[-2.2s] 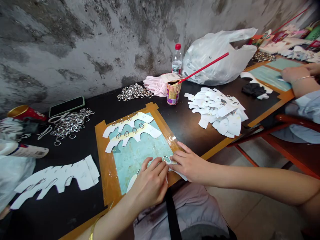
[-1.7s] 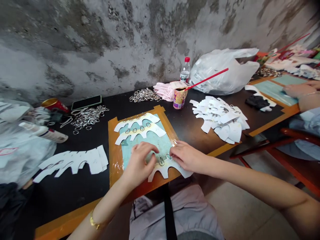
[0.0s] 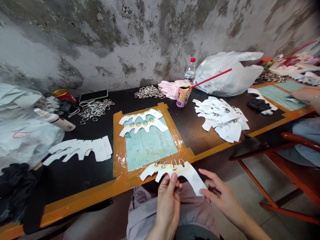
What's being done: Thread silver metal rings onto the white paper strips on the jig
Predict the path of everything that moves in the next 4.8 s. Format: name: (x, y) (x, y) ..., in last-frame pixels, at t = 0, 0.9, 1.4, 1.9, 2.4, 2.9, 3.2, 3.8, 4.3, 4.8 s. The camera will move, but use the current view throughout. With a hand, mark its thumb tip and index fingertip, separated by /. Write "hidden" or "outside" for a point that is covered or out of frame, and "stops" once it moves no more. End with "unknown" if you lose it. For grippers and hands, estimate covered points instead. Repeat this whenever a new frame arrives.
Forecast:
white notched paper strip with silver rings: (173, 169) (152, 161) (149, 160) (152, 158) (158, 155) (158, 155) (157, 154) (158, 156) stops
left hand: (176, 175)/(174, 178) (154, 164)/(148, 167) (157, 162)/(155, 164) (160, 182)/(154, 180) (163, 155)/(158, 146) (163, 156)/(156, 147) (162, 155)/(157, 145) (158, 158)/(157, 153) (157, 156)/(153, 151) (162, 158)/(160, 153)
right hand: (201, 188)/(197, 171) (182, 156)/(178, 148) (155, 155)/(154, 157) (156, 150)/(159, 152) (160, 149)/(162, 152) (161, 152)/(162, 153) (160, 152)/(163, 153) (161, 154)/(163, 155) stops

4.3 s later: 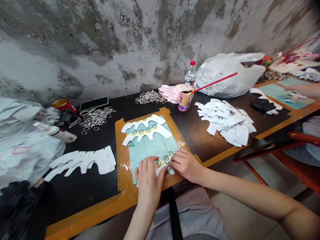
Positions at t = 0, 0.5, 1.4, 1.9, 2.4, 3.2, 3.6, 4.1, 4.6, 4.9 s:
left hand: (163, 166)/(159, 160) (168, 167)/(166, 162) (163, 165)/(163, 162) (163, 165)/(164, 159) (169, 163)/(172, 163) (172, 183)/(172, 168) (172, 187)/(174, 172) (168, 164)/(170, 163) (167, 164)/(169, 158) (171, 164)/(165, 153)
right hand: (169, 165)/(169, 165) (168, 163)/(169, 164) (172, 167)/(172, 169) (171, 168)/(169, 167) (173, 172)/(171, 170) (174, 162)/(175, 163) (169, 163)/(173, 166) (171, 162)/(173, 165) (172, 164)/(172, 166) (172, 165)/(171, 166)

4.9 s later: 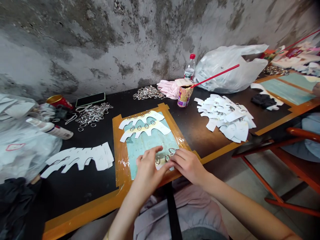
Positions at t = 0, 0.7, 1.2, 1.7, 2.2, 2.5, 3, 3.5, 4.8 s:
left hand: (169, 160)/(163, 149) (167, 164)/(169, 159) (166, 162)/(166, 155) (166, 164)/(167, 153) (163, 154)/(168, 145) (166, 158)/(170, 150) (165, 160)/(169, 159) (165, 163)/(167, 161) (164, 163)/(165, 158)
right hand: (171, 161)/(170, 162) (170, 159)/(171, 162) (172, 158)/(174, 162) (173, 155)/(174, 158) (171, 155)/(173, 155) (171, 156)/(171, 155) (170, 154)/(172, 155) (170, 159)/(168, 161) (169, 162)/(169, 164)

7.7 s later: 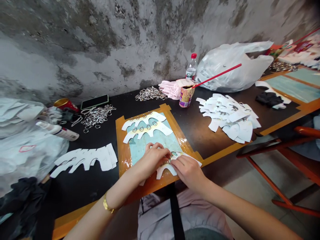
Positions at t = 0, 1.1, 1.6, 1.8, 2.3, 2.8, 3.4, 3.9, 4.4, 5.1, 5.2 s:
left hand: (166, 158)/(169, 159) (171, 160)/(172, 161) (171, 160)/(169, 163) (169, 165)/(169, 169) (167, 169)/(167, 167) (166, 170)/(168, 168) (165, 170)/(168, 166) (164, 174)/(168, 166) (166, 182)/(171, 168) (172, 182)/(173, 166) (173, 183)/(172, 166)
right hand: (173, 163)/(172, 166) (173, 165)/(172, 168) (172, 166)/(172, 168) (172, 166)/(173, 169) (174, 167)/(172, 166) (174, 169)/(176, 168) (173, 170)/(175, 170) (174, 171)/(174, 170) (175, 170)/(175, 169) (172, 161)/(173, 164) (171, 161)/(174, 164)

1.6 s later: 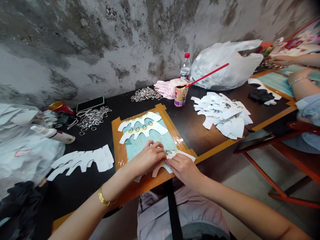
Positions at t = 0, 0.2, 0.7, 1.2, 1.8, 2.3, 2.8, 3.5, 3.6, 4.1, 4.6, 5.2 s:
left hand: (166, 159)/(165, 161) (165, 164)/(164, 167) (162, 167)/(163, 165) (162, 168)/(164, 167) (160, 169)/(164, 165) (160, 172)/(164, 165) (163, 180)/(167, 167) (168, 180)/(169, 164) (169, 180)/(168, 165) (167, 179)/(167, 164) (168, 181)/(167, 164) (168, 175)/(169, 160)
right hand: (168, 164)/(168, 166) (167, 164)/(169, 167) (170, 165)/(168, 164) (170, 167)/(172, 166) (169, 169)/(171, 168) (170, 170)/(171, 168) (171, 168)/(171, 167) (168, 159)/(169, 162) (167, 160)/(170, 162) (165, 151)/(166, 155) (167, 158)/(169, 160) (167, 155)/(171, 156)

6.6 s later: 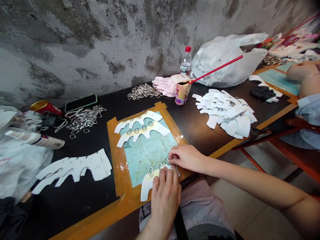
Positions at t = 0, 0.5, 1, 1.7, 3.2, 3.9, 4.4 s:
white notched paper strip with silver rings: (165, 169) (164, 170) (165, 168) (167, 168) (170, 162) stops
left hand: (174, 180)/(174, 166) (172, 178)/(173, 167) (171, 176)/(174, 163) (170, 174)/(173, 174) (168, 166)/(169, 170) (170, 169)/(170, 170) (170, 173)/(171, 175)
right hand: (169, 163)/(172, 162) (171, 160)/(174, 160) (172, 159)/(174, 157) (172, 159)/(171, 158) (175, 165)/(178, 166) (175, 165)/(177, 164) (176, 167)/(181, 166)

